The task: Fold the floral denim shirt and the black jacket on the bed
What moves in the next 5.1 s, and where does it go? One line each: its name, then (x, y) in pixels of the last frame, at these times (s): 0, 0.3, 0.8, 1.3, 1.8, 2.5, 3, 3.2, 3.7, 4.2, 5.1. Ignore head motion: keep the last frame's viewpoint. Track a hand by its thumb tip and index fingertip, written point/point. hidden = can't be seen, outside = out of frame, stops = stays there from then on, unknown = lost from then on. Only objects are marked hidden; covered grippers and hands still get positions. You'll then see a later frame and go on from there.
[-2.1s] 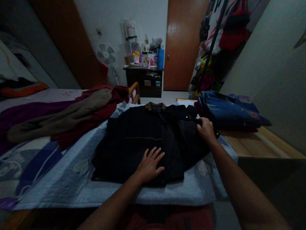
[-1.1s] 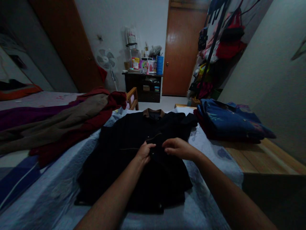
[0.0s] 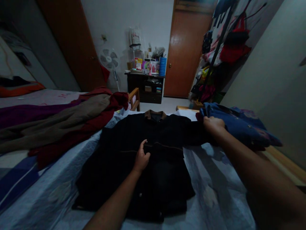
left hand: (149, 154)/(147, 140) (149, 155)/(150, 145) (150, 150)/(150, 145) (153, 154)/(156, 148) (152, 158)/(157, 152) (151, 159)/(158, 153) (149, 156)/(154, 149) (148, 154)/(152, 149) (147, 154)/(151, 146) (147, 155)/(150, 145) (150, 156)/(153, 146)
right hand: (207, 121)/(206, 122) (184, 133)/(180, 130) (194, 130)/(190, 126) (186, 121)/(184, 117) (168, 130)/(168, 130) (164, 115)/(163, 115) (162, 117)/(161, 113) (168, 119)/(167, 115) (167, 123)/(171, 117) (164, 120)/(166, 118) (180, 114)/(179, 114)

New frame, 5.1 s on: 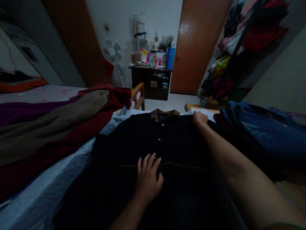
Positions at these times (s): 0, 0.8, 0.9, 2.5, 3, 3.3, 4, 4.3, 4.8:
black jacket with brown collar: (156, 165) (156, 167) (156, 167) hidden (157, 168) (156, 167) (159, 173) (162, 174) (163, 175)
left hand: (158, 173)/(161, 159) (164, 175)/(164, 160) (165, 175)/(164, 161) (157, 171)/(162, 163) (154, 172)/(160, 163) (155, 172)/(161, 163) (158, 172)/(161, 165) (160, 173)/(162, 167) (155, 199)/(161, 189)
right hand: (195, 115)/(194, 115) (175, 142)/(178, 136) (177, 142)/(180, 135) unknown

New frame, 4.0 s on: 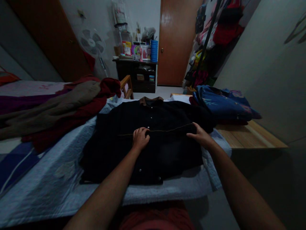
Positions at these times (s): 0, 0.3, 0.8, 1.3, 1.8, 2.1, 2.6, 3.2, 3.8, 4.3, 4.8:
left hand: (148, 135)/(150, 131) (149, 136)/(150, 133) (146, 148)/(149, 142) (146, 157)/(149, 154) (153, 184)/(152, 164) (156, 190)/(157, 175) (156, 173)/(159, 169) (110, 140)/(111, 138) (124, 143)/(126, 140) (153, 155)/(149, 152) (147, 150)/(149, 149)
right hand: (188, 133)/(190, 122) (194, 135)/(198, 125) (188, 139)/(189, 130) (151, 178)/(146, 166) (160, 153)/(160, 152) (165, 148)/(165, 145) (166, 148)/(166, 145) (163, 153)/(163, 150) (156, 167)/(153, 164) stops

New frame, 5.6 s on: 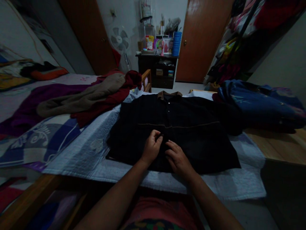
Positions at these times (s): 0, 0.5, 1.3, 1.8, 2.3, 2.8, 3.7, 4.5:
left hand: (162, 136)/(161, 136) (168, 147)/(170, 147) (165, 151)/(170, 152) (165, 153)/(167, 152) (164, 156)/(168, 154) (156, 155)/(164, 150) (174, 143)/(169, 142) (162, 134)/(160, 138)
right hand: (168, 156)/(163, 154) (170, 153)/(168, 153) (172, 152)/(170, 148) (171, 155)/(168, 154) (170, 155)/(167, 156) (169, 156)/(168, 154) (172, 132)/(167, 131) (163, 141)/(169, 135)

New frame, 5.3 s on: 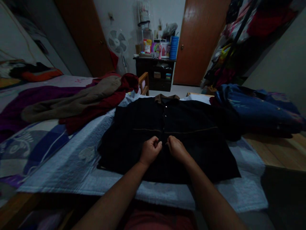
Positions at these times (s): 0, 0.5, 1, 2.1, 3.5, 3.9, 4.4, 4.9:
left hand: (161, 143)/(159, 146) (164, 146)/(161, 151) (163, 147)/(162, 150) (165, 149)/(165, 151) (169, 130)/(164, 130) (162, 130)/(162, 132) (161, 129)/(160, 131) (161, 131)/(162, 129)
right hand: (168, 143)/(167, 143) (168, 147)/(169, 149) (170, 149)/(168, 146) (169, 148)/(171, 149) (175, 142)/(173, 144) (169, 128)/(167, 125) (164, 135)/(168, 126) (164, 134)/(168, 128)

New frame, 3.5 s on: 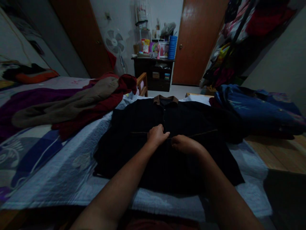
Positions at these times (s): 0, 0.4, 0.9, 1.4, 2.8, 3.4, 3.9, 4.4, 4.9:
left hand: (168, 133)/(163, 133) (161, 133)/(161, 136) (160, 132)/(159, 134) (160, 134)/(161, 132) (164, 134)/(164, 133) (165, 135)/(164, 137) stops
right hand: (175, 146)/(172, 149) (168, 130)/(166, 128) (163, 138)/(167, 129) (163, 137)/(167, 131) (168, 129)/(166, 129) (168, 134)/(168, 133) stops

